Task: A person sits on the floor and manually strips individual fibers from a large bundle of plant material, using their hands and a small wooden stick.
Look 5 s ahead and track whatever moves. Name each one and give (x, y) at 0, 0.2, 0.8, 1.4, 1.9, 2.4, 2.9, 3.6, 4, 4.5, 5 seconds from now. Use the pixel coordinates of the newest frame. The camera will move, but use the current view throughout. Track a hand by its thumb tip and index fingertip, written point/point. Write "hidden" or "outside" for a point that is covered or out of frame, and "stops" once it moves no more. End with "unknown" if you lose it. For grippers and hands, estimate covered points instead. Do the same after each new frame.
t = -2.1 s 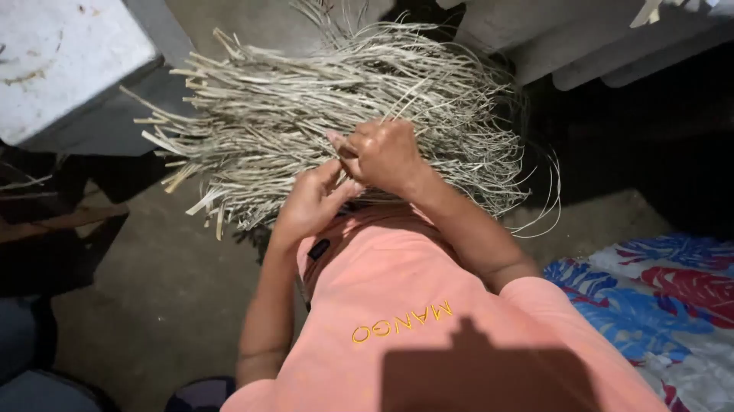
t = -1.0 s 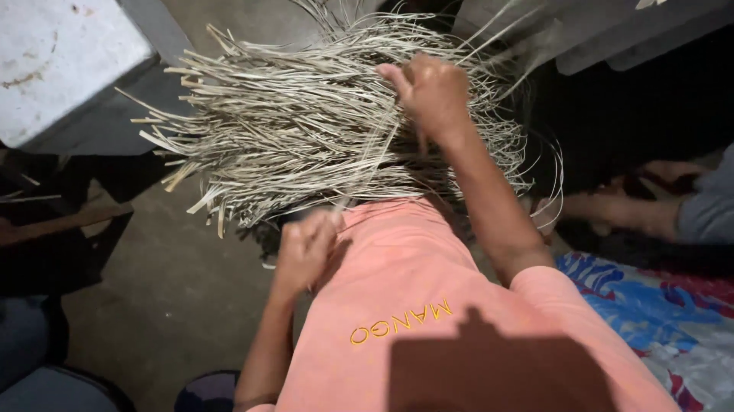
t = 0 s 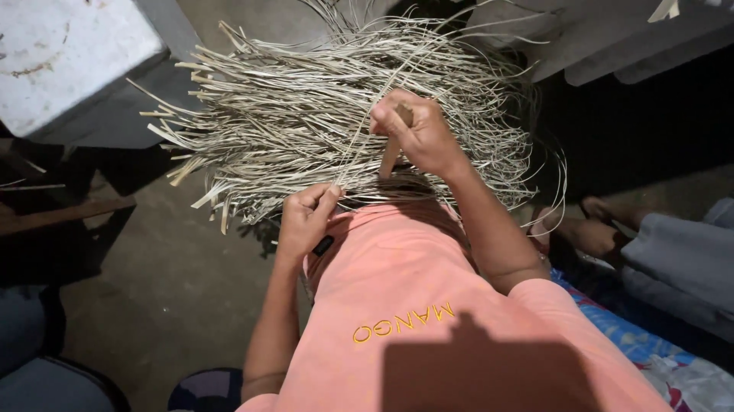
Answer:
small flat wooden stick: (395, 142) (397, 147) (355, 164) (441, 103) (334, 195) (421, 114) (334, 190) (364, 140) (424, 85) (334, 200) (425, 100)
small bunch of pale fiber strips: (374, 110) (373, 109) (355, 136) (360, 158) (364, 142) (372, 179) (351, 144) (347, 161) (355, 152) (362, 141) (367, 166)
left hand: (336, 190)/(345, 200) (337, 188)/(345, 200) (350, 187)/(356, 200) (320, 221)/(321, 234) (340, 211)/(343, 235) (323, 260)/(323, 290) (332, 209)/(328, 232) (328, 227)/(334, 246) (300, 233)/(308, 243) (315, 211)/(321, 219) (303, 252)/(315, 266)
right hand: (379, 108)/(375, 126) (374, 115)/(376, 129) (332, 149)/(354, 164) (414, 65)/(427, 85) (305, 182)/(331, 188) (410, 51)/(425, 75) (303, 180)/(325, 184) (326, 102)/(349, 119) (398, 31)/(416, 57) (300, 184)/(327, 190) (418, 43)/(429, 80)

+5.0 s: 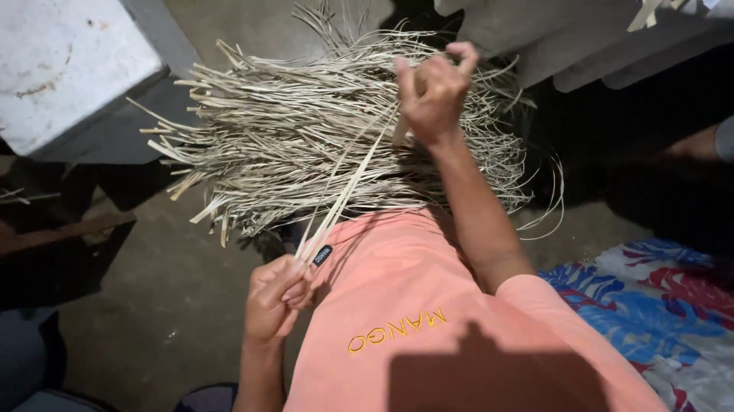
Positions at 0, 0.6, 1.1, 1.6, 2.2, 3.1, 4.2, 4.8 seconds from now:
small flat wooden stick: (409, 112) (323, 210) (344, 186) (332, 203) (352, 176) (386, 127) (289, 229) (380, 154)
small bunch of pale fiber strips: (356, 177) (334, 149) (311, 159) (310, 162) (310, 166) (319, 172) (304, 190) (333, 182)
left hand: (296, 265)/(309, 278) (298, 222)/(305, 227) (288, 218)/(294, 227) (309, 229)/(321, 239) (296, 224)/(307, 233) (291, 259)/(297, 267) (289, 250)/(286, 269) (254, 288)/(260, 293)
right hand: (400, 59)/(412, 93) (281, 197)/(303, 201) (332, 159)/(322, 158) (297, 166)/(324, 184) (309, 184)/(315, 189) (382, 85)/(377, 91) (260, 225)/(243, 208) (353, 94)/(346, 86)

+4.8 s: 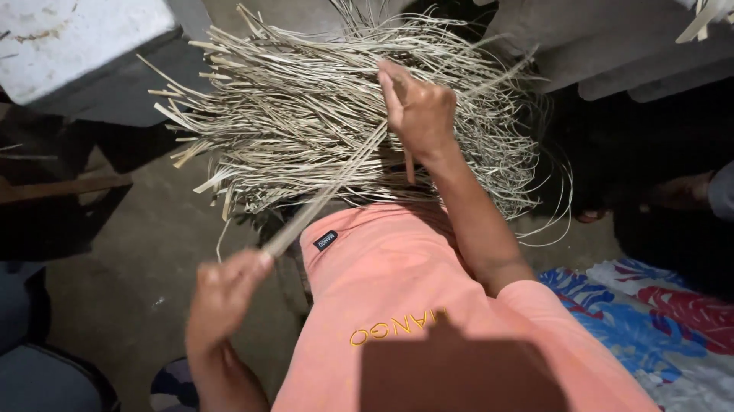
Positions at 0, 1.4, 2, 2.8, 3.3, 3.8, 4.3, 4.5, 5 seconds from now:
small flat wooden stick: (406, 140) (434, 141) (447, 121) (360, 168) (375, 164) (518, 66) (382, 183) (422, 160) (411, 193)
small bunch of pale fiber strips: (356, 162) (405, 132) (384, 115) (381, 137) (389, 144) (404, 152) (373, 133) (383, 132) (381, 132)
left hand: (263, 263)/(267, 268) (367, 174)/(375, 175) (358, 161)/(361, 166) (354, 181)/(359, 183) (369, 182)/(374, 186) (336, 208)/(344, 210) (363, 178)/(363, 178) (351, 177)/(350, 179) (355, 176)/(354, 178)
right hand: (387, 72)/(379, 63) (391, 86)/(392, 84) (410, 104)/(403, 90) (336, 143)/(360, 150) (352, 135)/(374, 149) (507, 5)/(514, 33) (345, 146)/(372, 161) (394, 107)/(411, 143) (432, 127)/(411, 158)

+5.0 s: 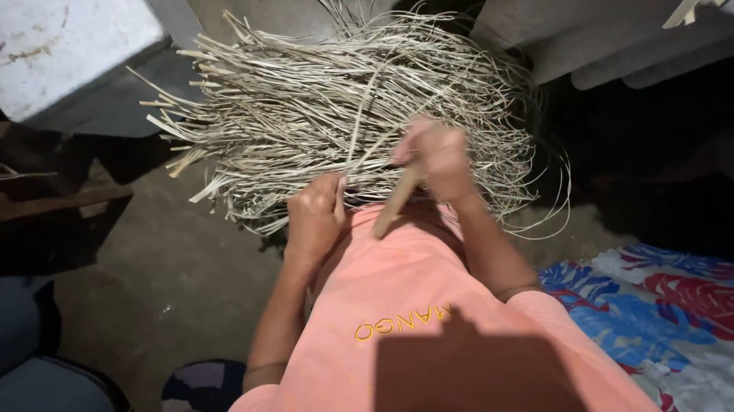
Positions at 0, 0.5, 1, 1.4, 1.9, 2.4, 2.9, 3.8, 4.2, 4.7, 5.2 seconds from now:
small flat wooden stick: (400, 195) (372, 185) (423, 138) (437, 111) (368, 164) (433, 105) (351, 187) (354, 183) (347, 177) (421, 117) (431, 107)
small bunch of pale fiber strips: (369, 135) (361, 135) (383, 155) (365, 150) (366, 153) (360, 144) (350, 160) (374, 147) (371, 140) (385, 145) (352, 150)
left hand: (346, 181)/(345, 183) (353, 183)/(356, 180) (348, 228)/(352, 216) (320, 207)/(330, 217) (342, 198)/(349, 208) (315, 223)/(322, 231) (324, 219)/(329, 228) (344, 213)/(343, 207) (339, 201)/(338, 197) (348, 228)/(352, 218) (322, 194)/(330, 201)
right hand: (416, 128)/(399, 159) (333, 148)/(362, 168) (410, 74)/(416, 107) (444, 76)/(452, 48) (340, 132)/(359, 150) (446, 48)/(430, 63) (325, 149)/(344, 179) (320, 185)/(317, 181) (320, 169)/(312, 161) (405, 60)/(404, 64) (366, 142)/(357, 118)

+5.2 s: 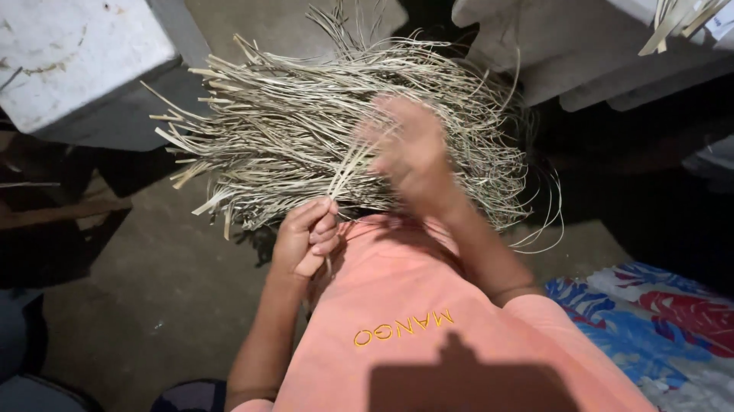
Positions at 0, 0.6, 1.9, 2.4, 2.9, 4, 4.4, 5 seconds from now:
small flat wooden stick: (432, 122) (445, 110) (377, 146) (370, 158) (379, 153) (350, 189) (424, 118) (361, 202)
small bunch of pale fiber strips: (356, 160) (386, 173) (356, 176) (384, 141) (387, 144) (373, 160) (386, 172) (381, 168)
left hand: (325, 201)/(333, 208) (325, 252)/(326, 267) (301, 258)/(307, 256) (363, 194)/(348, 162) (370, 187)/(375, 196) (350, 210)/(354, 202) (348, 260)/(353, 266) (339, 212)/(328, 225)
right hand: (370, 151)/(363, 129) (429, 75)/(430, 99) (357, 116)/(347, 112) (350, 136)/(349, 126) (354, 127)/(353, 123) (324, 178)/(324, 172) (409, 63)/(414, 76) (328, 184)/(332, 179)

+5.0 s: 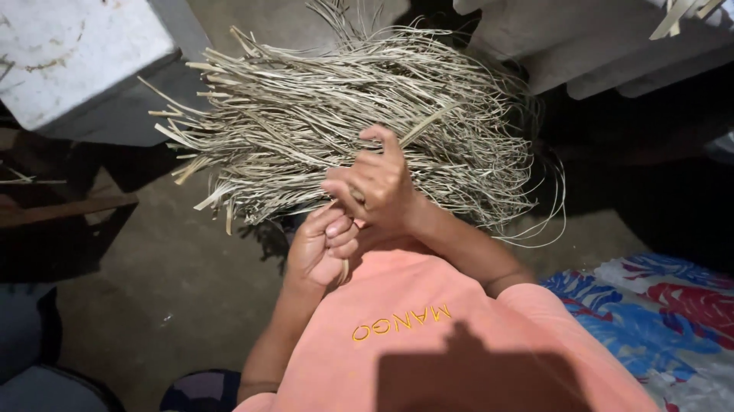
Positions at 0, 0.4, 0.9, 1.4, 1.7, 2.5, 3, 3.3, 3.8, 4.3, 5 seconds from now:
small flat wooden stick: (359, 198) (437, 115) (352, 199) (465, 99) (350, 199) (375, 162) (389, 141) (433, 125) (351, 183) (385, 139) (395, 130)
small bunch of pale fiber strips: (378, 162) (381, 168) (371, 165) (386, 165) (374, 162) (346, 175) (368, 174) (370, 170) (362, 167) (383, 143) (381, 156)
left hand: (337, 208)/(326, 222) (326, 241)/(335, 248) (333, 210)/(333, 213) (329, 241)/(333, 255) (345, 219)/(346, 226) (326, 212)/(334, 219) (335, 237)/(344, 248) (320, 237)/(323, 235) (337, 221)/(342, 215) (329, 221)/(304, 177) (366, 210)/(371, 206)
right hand: (325, 181)/(329, 175) (427, 57)/(420, 80) (321, 181)/(340, 195) (457, 40)/(461, 72) (315, 196)/(326, 190) (348, 158)/(344, 159) (370, 101)/(393, 141) (432, 80)/(415, 87) (318, 150)/(338, 170) (360, 106)/(377, 132) (371, 85)/(379, 120)

